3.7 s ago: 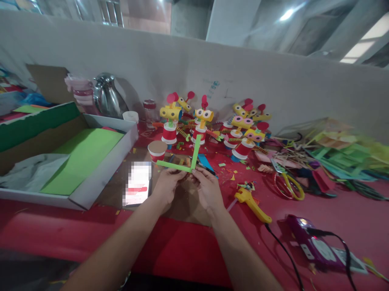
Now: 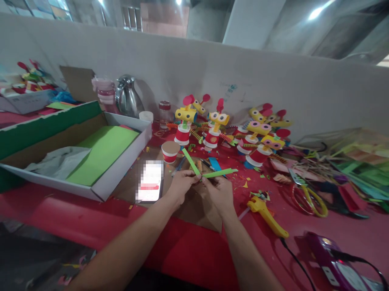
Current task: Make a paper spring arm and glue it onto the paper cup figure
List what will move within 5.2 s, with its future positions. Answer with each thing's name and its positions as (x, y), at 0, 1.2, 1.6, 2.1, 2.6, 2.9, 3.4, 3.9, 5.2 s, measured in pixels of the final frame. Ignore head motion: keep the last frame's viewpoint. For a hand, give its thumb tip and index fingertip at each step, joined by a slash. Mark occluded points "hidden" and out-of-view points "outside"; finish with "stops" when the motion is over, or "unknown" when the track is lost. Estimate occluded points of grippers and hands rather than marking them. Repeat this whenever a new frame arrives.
left hand: (208, 173)/(203, 177) (204, 169)/(200, 170) (205, 169)/(202, 169) (207, 170)/(204, 168) (207, 171)/(204, 169) (208, 173)/(207, 170) (209, 172)/(204, 170) (207, 171)/(202, 169) (207, 171)/(201, 170)
right hand: (203, 175)/(203, 175) (203, 173)/(204, 169) (204, 173)/(203, 168) (209, 169)/(206, 169) stops

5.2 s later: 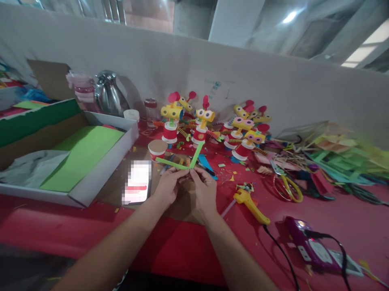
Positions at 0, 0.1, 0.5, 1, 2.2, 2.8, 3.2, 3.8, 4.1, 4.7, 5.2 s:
left hand: (194, 168)/(188, 167) (194, 167)/(189, 167) (192, 165)/(187, 169) (194, 167)/(190, 169) (193, 170)/(188, 169) (190, 167)/(185, 165) (191, 167)/(189, 164) (190, 166)/(188, 165) (191, 166)/(189, 165) (197, 173)/(196, 174) (195, 169)/(194, 170)

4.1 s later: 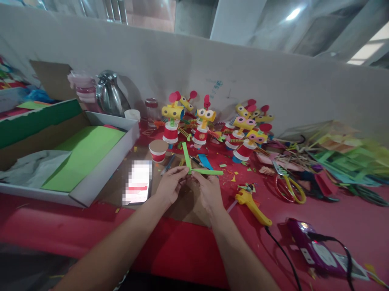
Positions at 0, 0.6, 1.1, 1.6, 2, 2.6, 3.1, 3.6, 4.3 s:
left hand: (192, 166)/(190, 165) (198, 173)/(197, 174) (195, 169)/(194, 170) stops

